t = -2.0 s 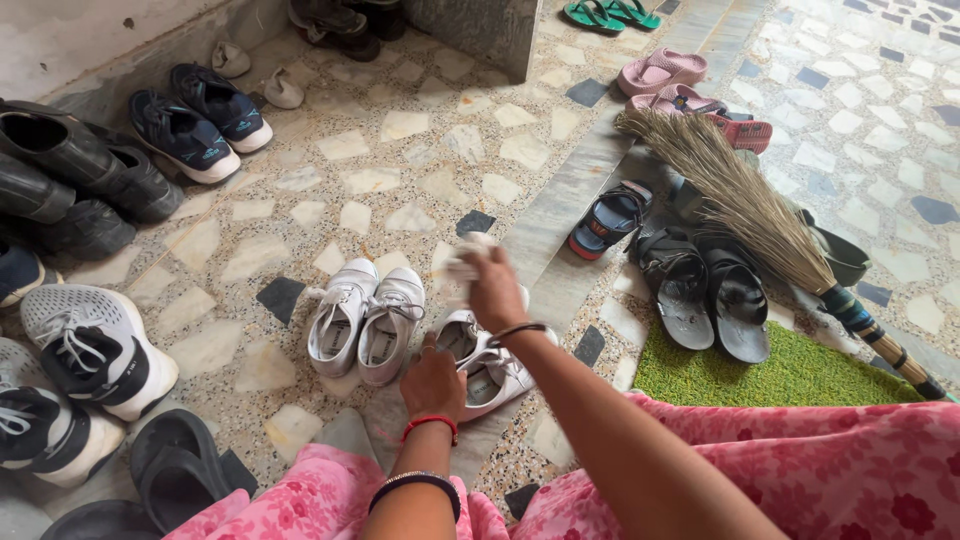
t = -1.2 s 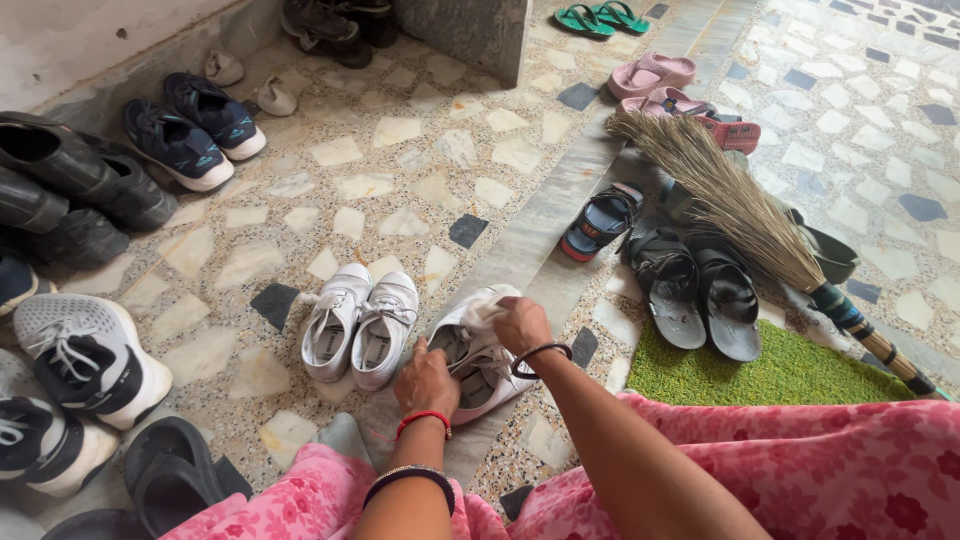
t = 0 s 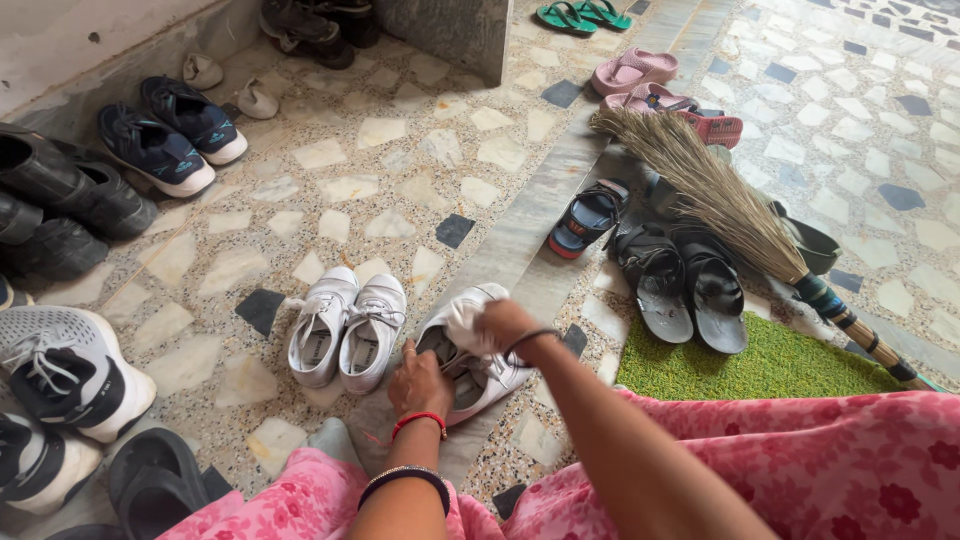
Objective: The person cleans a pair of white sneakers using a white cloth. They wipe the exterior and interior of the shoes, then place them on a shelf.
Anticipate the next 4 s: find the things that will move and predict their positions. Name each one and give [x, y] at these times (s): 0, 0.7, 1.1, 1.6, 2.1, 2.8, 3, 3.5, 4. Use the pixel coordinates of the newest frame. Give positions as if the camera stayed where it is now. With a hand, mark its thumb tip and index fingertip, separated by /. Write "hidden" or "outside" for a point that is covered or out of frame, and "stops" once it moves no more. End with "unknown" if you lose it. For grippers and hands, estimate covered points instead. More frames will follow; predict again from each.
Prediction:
white cloth: [465, 324] [468, 299] [484, 329] [503, 320] [480, 314] [490, 297] [513, 285] [469, 291] [465, 305]
white lace-up sneaker: [450, 327] [442, 335] [458, 321] [458, 321] [428, 344] [428, 344] [466, 316] [445, 325] [442, 327]
left hand: [438, 377]/[432, 364] [438, 375]/[429, 363] [440, 373]/[432, 359] [448, 375]/[434, 362] [469, 333]/[454, 293] [491, 325]/[484, 317] [459, 333]/[460, 327] [454, 354]/[453, 341] [455, 349]/[438, 325]
right hand: [476, 311]/[477, 311] [486, 297]/[490, 288] [487, 325]/[497, 322] [503, 310]/[514, 309] [494, 299]/[491, 311] [481, 299]/[480, 287] [514, 297]/[524, 285] [486, 304]/[488, 299] [469, 319]/[475, 313]

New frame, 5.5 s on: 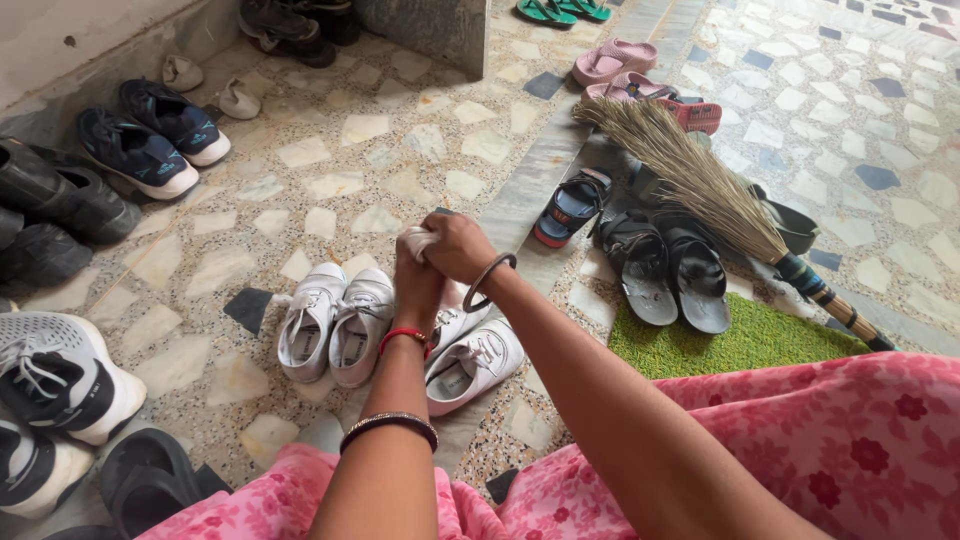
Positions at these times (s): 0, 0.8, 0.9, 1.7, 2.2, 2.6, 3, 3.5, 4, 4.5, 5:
white cloth: [418, 241] [445, 262] [446, 282] [450, 291] [466, 318] [496, 285] [440, 277] [430, 313] [452, 331] [508, 268] [505, 272]
white lace-up sneaker: [454, 320] [454, 320] [454, 320] [454, 320] [440, 304] [440, 305] [433, 307] [447, 293] [440, 294] [452, 273] [429, 258]
white lace-up sneaker: [475, 364] [475, 364] [475, 364] [475, 364] [475, 364] [475, 364] [475, 364] [483, 363] [478, 363] [471, 332] [462, 303]
left hand: [448, 254]/[430, 231] [427, 271]/[429, 238] [430, 287]/[439, 251] [447, 313]/[431, 303] [432, 355]/[433, 344] [435, 360]/[434, 350] [433, 356]/[434, 347] [434, 357]/[433, 350] [428, 353]/[431, 349] [441, 328]/[431, 322] [427, 311]/[418, 307]
right hand: [429, 250]/[422, 232] [462, 262]/[452, 251] [465, 283]/[454, 271] [448, 306]/[450, 294] [470, 330]/[472, 302] [489, 296]/[506, 271] [445, 293]/[453, 270] [424, 317]/[441, 288] [453, 333]/[461, 308] [495, 286]/[512, 264] [494, 277]/[519, 264]

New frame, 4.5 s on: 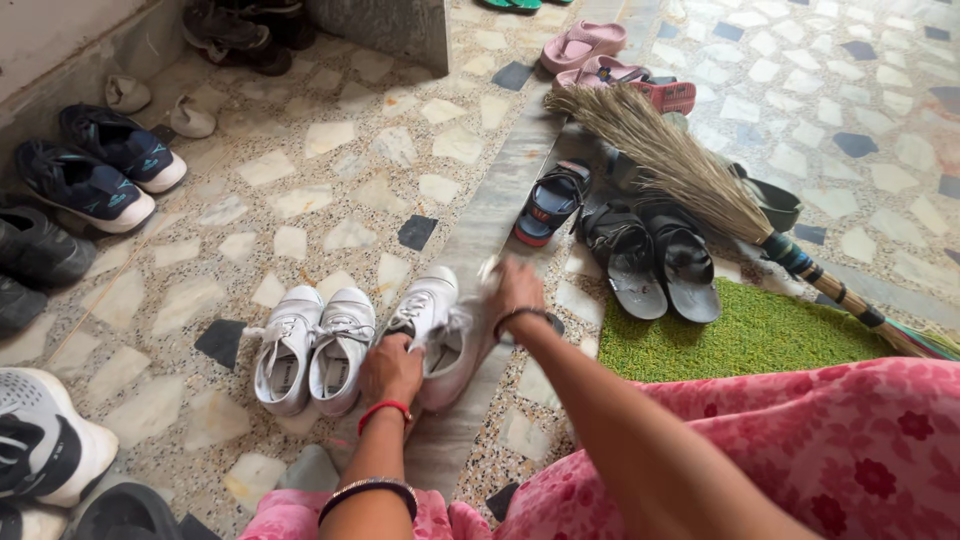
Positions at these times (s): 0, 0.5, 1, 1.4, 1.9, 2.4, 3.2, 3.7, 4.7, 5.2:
white cloth: [489, 276] [486, 279] [440, 301] [376, 349] [375, 292] [436, 268] [414, 291] [400, 294] [455, 286] [417, 320]
white lace-up sneaker: [418, 312] [390, 300] [403, 320] [383, 371] [383, 371] [383, 371] [383, 371] [383, 371] [397, 316] [389, 313]
white lace-up sneaker: [453, 354] [441, 324] [452, 347] [458, 326] [456, 305] [460, 292] [457, 325] [441, 359] [446, 349] [451, 334]
left hand: [423, 346]/[413, 340] [407, 329]/[397, 326] [408, 307]/[401, 311] [370, 326]/[336, 328] [397, 296]/[373, 275] [456, 321]/[463, 280] [414, 302]/[419, 278] [414, 310]/[382, 281] [425, 378]/[423, 374] [428, 378]/[422, 372]
right hand: [476, 296]/[493, 271] [475, 286]/[501, 269] [436, 338]/[436, 315] [416, 378]/[420, 340] [451, 314]/[460, 321] [464, 261]/[456, 263] [459, 351]/[454, 351] [430, 296]/[428, 293] [452, 296]/[480, 277] [421, 325]/[435, 295]

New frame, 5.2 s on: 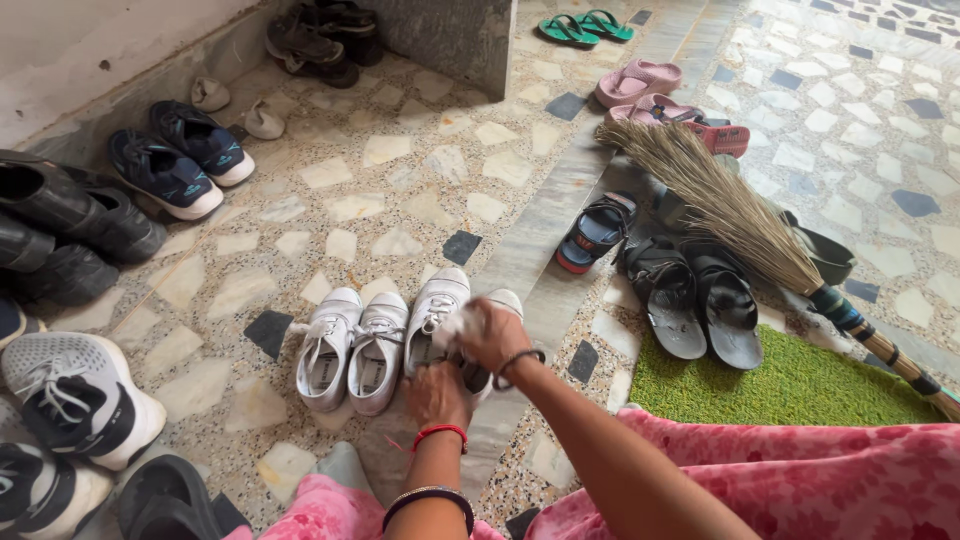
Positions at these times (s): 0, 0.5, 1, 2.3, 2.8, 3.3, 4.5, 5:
white cloth: [458, 326] [460, 346] [475, 351] [458, 359] [478, 355] [489, 333] [568, 277] [568, 277]
white lace-up sneaker: [489, 342] [492, 331] [490, 332] [489, 333] [490, 332] [484, 336] [494, 334] [489, 323]
left hand: [463, 383]/[457, 377] [468, 380]/[460, 372] [486, 390]/[459, 382] [478, 391]/[458, 381] [484, 393]/[461, 381] [479, 393]/[458, 381] [466, 405]/[459, 389] [423, 371]/[423, 347]
right hand: [462, 331]/[477, 304] [462, 349]/[473, 317] [476, 352]/[485, 325] [469, 371]/[459, 347] [480, 365]/[475, 341] [489, 342]/[492, 319] [476, 412]/[471, 383] [469, 389]/[458, 345]

